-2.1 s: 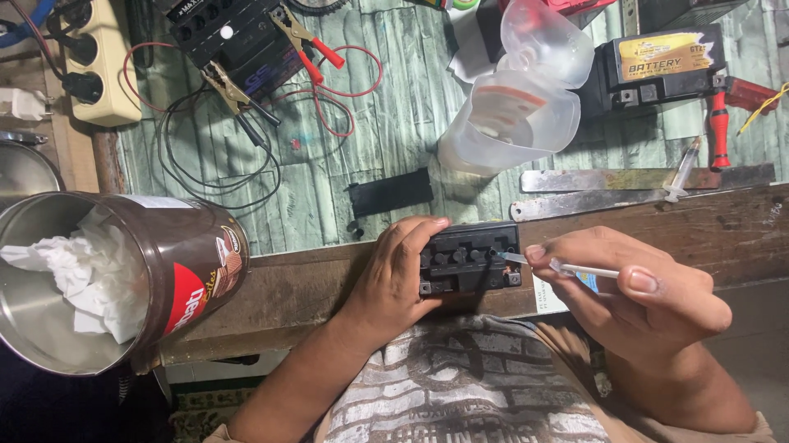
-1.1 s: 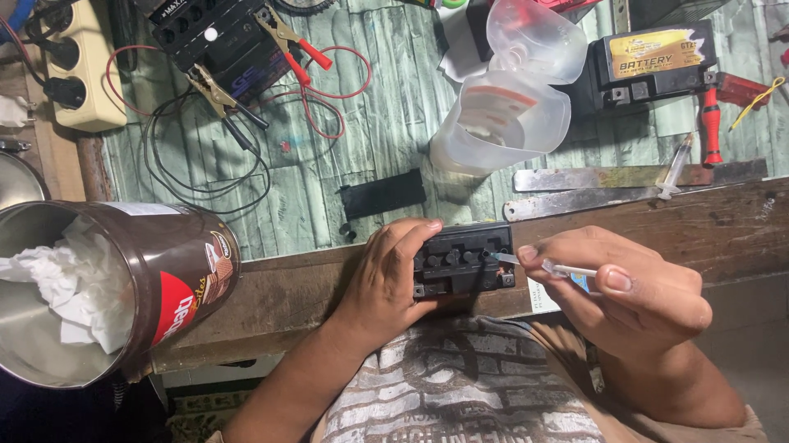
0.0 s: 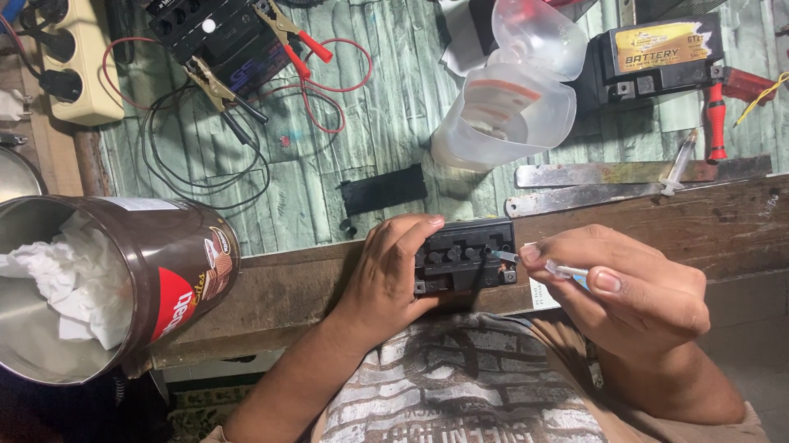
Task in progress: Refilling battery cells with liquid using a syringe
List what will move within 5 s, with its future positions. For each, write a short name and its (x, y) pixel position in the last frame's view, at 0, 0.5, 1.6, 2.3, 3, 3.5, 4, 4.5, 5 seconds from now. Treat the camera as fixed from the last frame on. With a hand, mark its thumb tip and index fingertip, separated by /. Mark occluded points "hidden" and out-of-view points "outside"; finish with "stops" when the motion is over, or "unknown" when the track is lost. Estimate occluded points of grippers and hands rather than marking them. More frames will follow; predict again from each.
thin syringe with white plunger: (546, 265) (542, 262) (537, 262) (535, 262) (543, 265) (703, 251) (657, 48) (543, 69) (537, 55)
left hand: (447, 296)/(436, 226) (452, 295)/(436, 223) (455, 296)/(435, 224) (452, 292)/(437, 224) (461, 292)/(435, 223) (451, 338)/(410, 217) (571, 77)/(586, 7) (542, 94)/outside (534, 79)/outside
right hand: (547, 272)/(605, 280) (543, 272)/(595, 275) (538, 277)/(573, 273) (537, 273)/(561, 271) (551, 280)/(581, 278) (721, 257)/outside (645, 36)/outside (540, 57)/(550, 39) (551, 56)/(540, 51)

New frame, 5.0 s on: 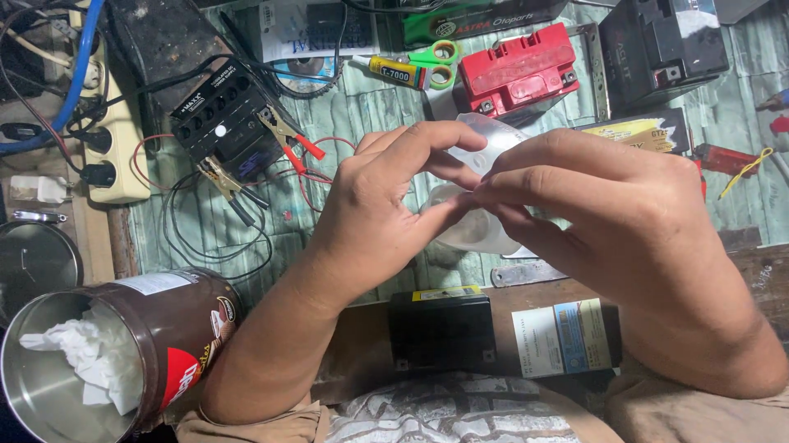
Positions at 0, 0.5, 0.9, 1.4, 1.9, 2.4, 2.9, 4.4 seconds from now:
left hand: (484, 201)/(477, 151) (480, 202)/(477, 152) (480, 201)/(473, 164) (481, 201)/(471, 167) (478, 206)/(472, 170) (482, 206)/(468, 171) (490, 204)/(467, 177) (482, 206)/(467, 181)
right hand: (488, 196)/(477, 195) (487, 201)/(473, 199) (482, 199)/(481, 203) (479, 200)/(488, 199) (480, 211)/(494, 191) (489, 194)/(496, 192) (487, 196)/(499, 191) (492, 195)/(512, 192)

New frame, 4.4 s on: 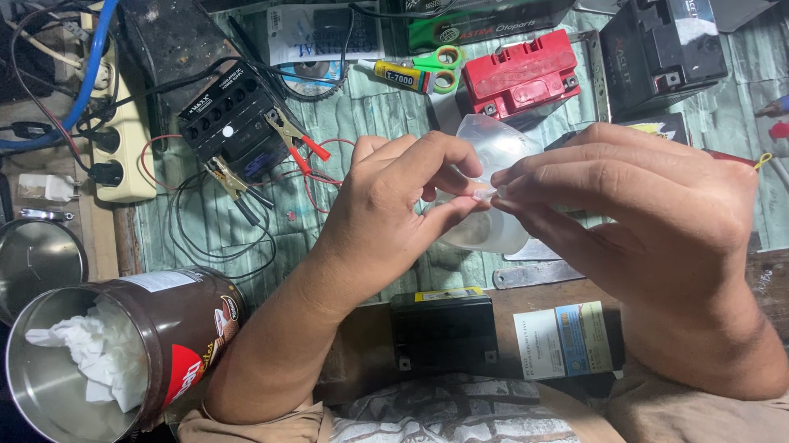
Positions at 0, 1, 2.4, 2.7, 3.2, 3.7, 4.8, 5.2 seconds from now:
thin syringe with white plunger: (486, 194) (487, 195) (493, 194) (493, 196) (492, 196) (494, 197) (500, 187) (684, 181)
left hand: (484, 205)/(470, 180) (491, 207)/(470, 179) (488, 206)/(470, 179) (488, 206)/(470, 181) (489, 208)/(469, 182) (490, 209)/(470, 182) (484, 249)/(435, 198) (396, 308)/(379, 284)
right hand: (494, 191)/(514, 189) (494, 200)/(521, 181) (521, 214)/(526, 188) (509, 208)/(542, 192) (522, 203)/(554, 198) (525, 206)/(561, 199) (484, 202)/(582, 116) (710, 204)/(701, 164)

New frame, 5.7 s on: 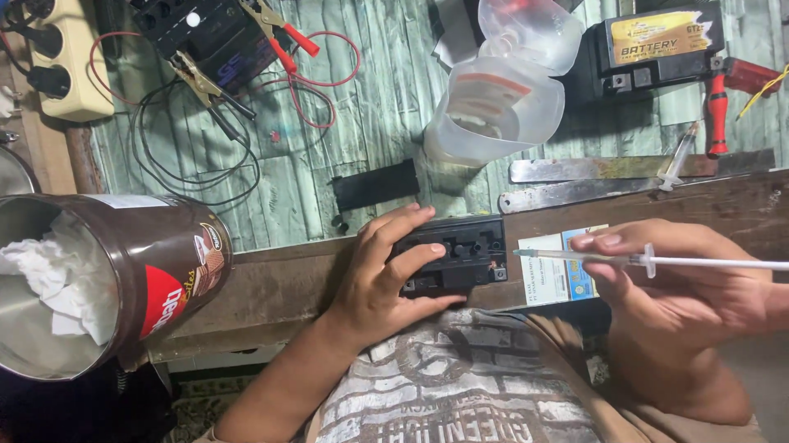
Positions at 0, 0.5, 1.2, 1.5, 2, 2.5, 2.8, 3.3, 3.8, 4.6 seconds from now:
thin syringe with white plunger: (635, 260) (619, 263) (591, 263) (587, 263) (585, 265) (584, 267) (568, 269) (547, 272) (545, 268) (544, 266)
left hand: (464, 294)/(437, 247) (461, 282)/(458, 249) stops
right hand: (599, 266)/(608, 251) (585, 274)/(590, 248) (570, 262)/(570, 248) (568, 256)/(563, 255) (565, 261)/(563, 258) (563, 263)/(562, 261) (547, 276)/(622, 279) (637, 295)/(553, 283) (548, 288)/(639, 322) (511, 284)/(634, 300)

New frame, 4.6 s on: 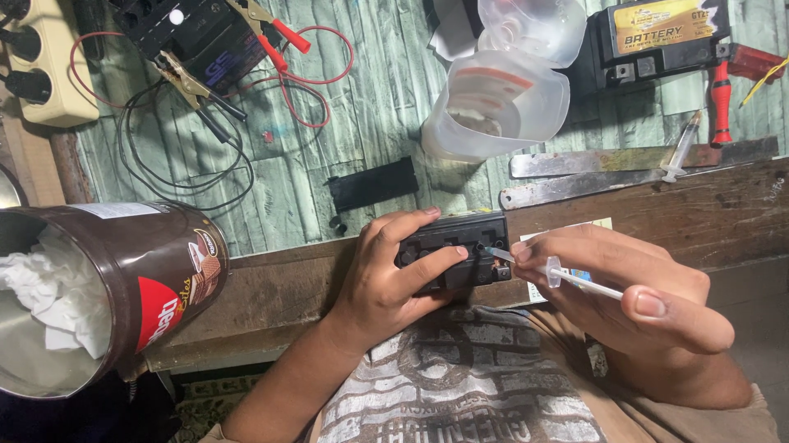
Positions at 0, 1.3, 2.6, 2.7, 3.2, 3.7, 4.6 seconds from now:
right hand: (517, 289)/(648, 309) (531, 279)/(624, 298) (530, 275)/(612, 291) (532, 273)/(609, 289) (532, 274)/(603, 288) (531, 276)/(597, 286) (536, 278)/(579, 284)

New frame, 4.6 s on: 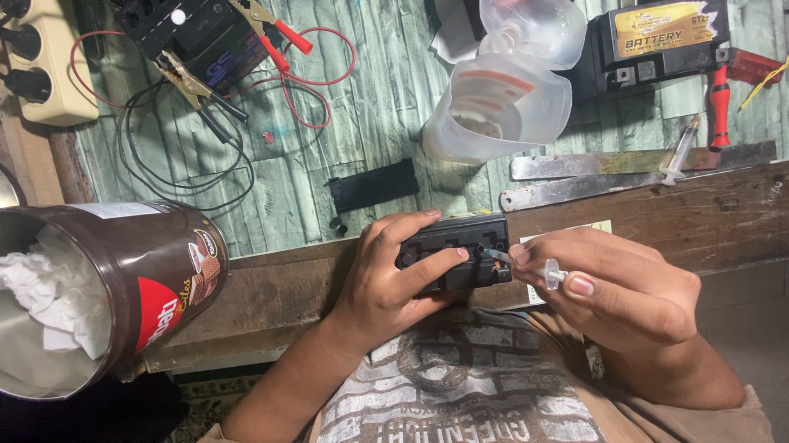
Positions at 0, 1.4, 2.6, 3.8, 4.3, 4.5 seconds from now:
thin syringe with white plunger: (540, 268) (552, 265) (633, 34) (530, 59) (520, 57) (520, 57)
left hand: (464, 283)/(461, 250) (463, 308)/(414, 234) (590, 12)/outside (532, 79)/outside (509, 80)/outside (512, 80)/(541, 2)
right hand: (537, 280)/(580, 286) (545, 272)/(605, 270) (605, 37)/outside (528, 67)/(533, 56) (529, 66)/(526, 46) (532, 53)/(520, 42)

